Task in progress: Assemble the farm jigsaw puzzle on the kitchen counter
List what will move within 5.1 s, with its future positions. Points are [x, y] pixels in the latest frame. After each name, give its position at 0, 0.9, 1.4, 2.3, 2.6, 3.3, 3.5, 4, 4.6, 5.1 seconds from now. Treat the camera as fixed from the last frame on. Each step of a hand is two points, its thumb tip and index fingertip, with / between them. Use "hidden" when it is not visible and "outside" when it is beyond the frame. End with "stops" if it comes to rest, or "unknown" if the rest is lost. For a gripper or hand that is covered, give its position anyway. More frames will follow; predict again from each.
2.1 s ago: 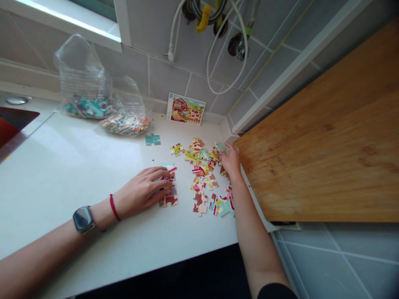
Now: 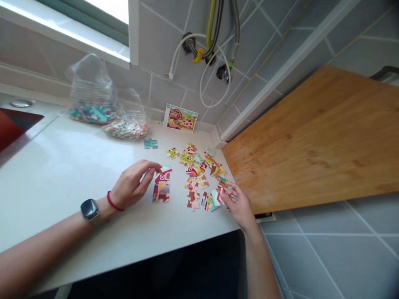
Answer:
red and orange barn roof puzzle piece: [219, 195] [172, 171] stops
mint sky puzzle piece with red corner: [214, 203] [214, 203] [214, 203] [214, 203] [214, 203] [203, 193] [181, 182] [174, 178] [187, 172] [194, 174]
left hand: [154, 171]/[160, 170] [160, 181]/[166, 180] [164, 192]/[170, 185] [165, 202]/[168, 185] [165, 199]/[168, 184] [167, 199]/[169, 177] [164, 184]/[165, 170] [163, 184]/[168, 173] [164, 184]/[167, 176] [164, 184]/[168, 177]
right hand: [220, 193]/[222, 186] [175, 167]/[175, 164] [175, 168]/[178, 165] [220, 206]/[222, 199] [213, 208]/[218, 196] [207, 190]/[206, 184] [186, 178]/[187, 173] [180, 176]/[181, 174] [191, 172]/[192, 172] [197, 166]/[193, 163]

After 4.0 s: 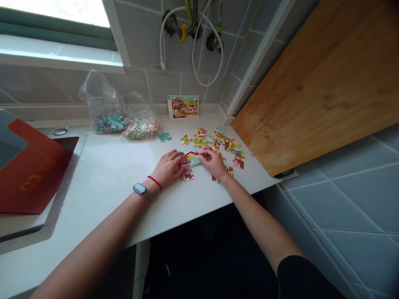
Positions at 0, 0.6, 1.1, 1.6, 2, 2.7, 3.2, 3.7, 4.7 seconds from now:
mint sky puzzle piece with red corner: [195, 160] [203, 153] [210, 153] [202, 155] [206, 154] [205, 152] [207, 152] [206, 151] [200, 151]
right hand: [199, 157]/[199, 155] [208, 152]/[209, 152] [211, 145]/[207, 144] [200, 159]/[197, 149] [203, 157]/[199, 152] [204, 157]/[200, 152] [213, 159]/[212, 148] [210, 156]/[208, 147] [205, 158]/[200, 157]

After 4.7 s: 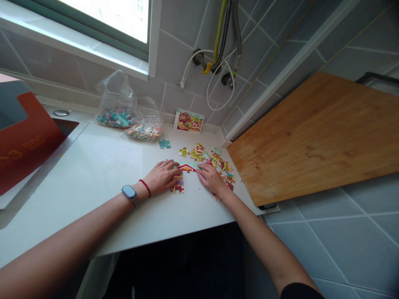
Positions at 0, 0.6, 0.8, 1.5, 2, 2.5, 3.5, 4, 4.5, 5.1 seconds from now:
left hand: [179, 179]/[183, 173] [179, 179]/[182, 173] [179, 179]/[183, 173] [179, 179]/[182, 173] [176, 168]/[179, 167] [174, 166]/[176, 168] [227, 242]/[233, 217] [225, 228]/[231, 213] [230, 194]/[228, 190] [208, 167]/[209, 158]
right hand: [198, 174]/[193, 172] [195, 174]/[189, 168] [195, 174]/[190, 168] [200, 172]/[192, 166] [193, 179]/[186, 181] [212, 157]/[207, 160] [225, 151]/[223, 151] [230, 146]/[223, 151] [225, 151]/[221, 154] [218, 157]/[215, 151]

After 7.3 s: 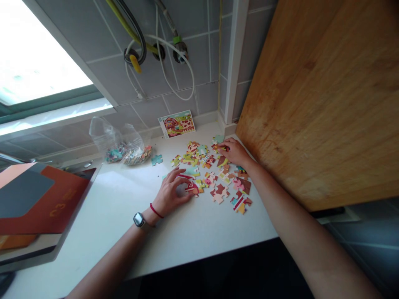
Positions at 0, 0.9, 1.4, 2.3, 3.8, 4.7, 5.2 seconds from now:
right hand: [218, 149]/[217, 146] [212, 150]/[211, 147] [210, 185]/[203, 173] [196, 180]/[195, 179] [197, 167]/[199, 171] [217, 153]/[220, 145] [221, 145]/[225, 141]

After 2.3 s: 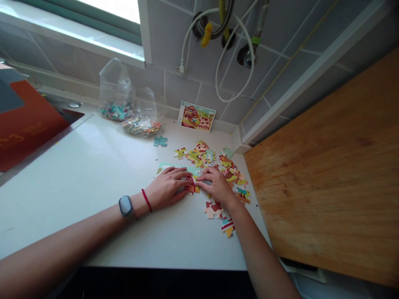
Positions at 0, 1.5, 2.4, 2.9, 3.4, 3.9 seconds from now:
yellow-green and brown puzzle piece: [225, 161] [225, 161] [227, 162] [233, 157] [228, 160] [228, 160]
left hand: [187, 190]/[194, 185] [185, 190]/[192, 187] [185, 188]/[189, 182] [185, 189]/[189, 181] [184, 187]/[187, 183] [175, 164]/[177, 165]
right hand: [194, 182]/[194, 180] [204, 171]/[202, 175] [223, 165]/[228, 158] [232, 160]/[236, 158] [207, 175]/[213, 162] [213, 175]/[213, 161]

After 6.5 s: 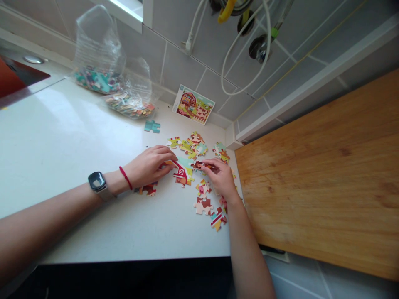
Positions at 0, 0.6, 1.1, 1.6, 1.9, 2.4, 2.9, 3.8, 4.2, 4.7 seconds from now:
brown farm animal puzzle piece: [199, 165] [182, 192] [183, 192] [181, 191] [182, 191] [182, 191] [179, 187] stops
pale mint and green puzzle piece: [202, 149] [202, 149] [202, 149] [202, 149] [202, 149] [202, 149] [202, 149] [202, 149] [202, 150] [209, 161]
left hand: [175, 165]/[180, 165] [177, 171]/[180, 169] [178, 196]/[185, 177] [176, 198]/[187, 177] [174, 196]/[186, 176] [176, 197]/[185, 178] [176, 199]/[185, 181] [174, 193]/[183, 176] [176, 190]/[182, 177] [177, 187]/[183, 161]
right hand: [201, 166]/[200, 163] [182, 186]/[190, 186] [181, 186]/[187, 186] [181, 184]/[188, 186] [183, 182]/[187, 184] [183, 182]/[186, 183] [193, 170]/[192, 172] [211, 161]/[216, 153] [206, 164]/[204, 155] [204, 164]/[204, 157]

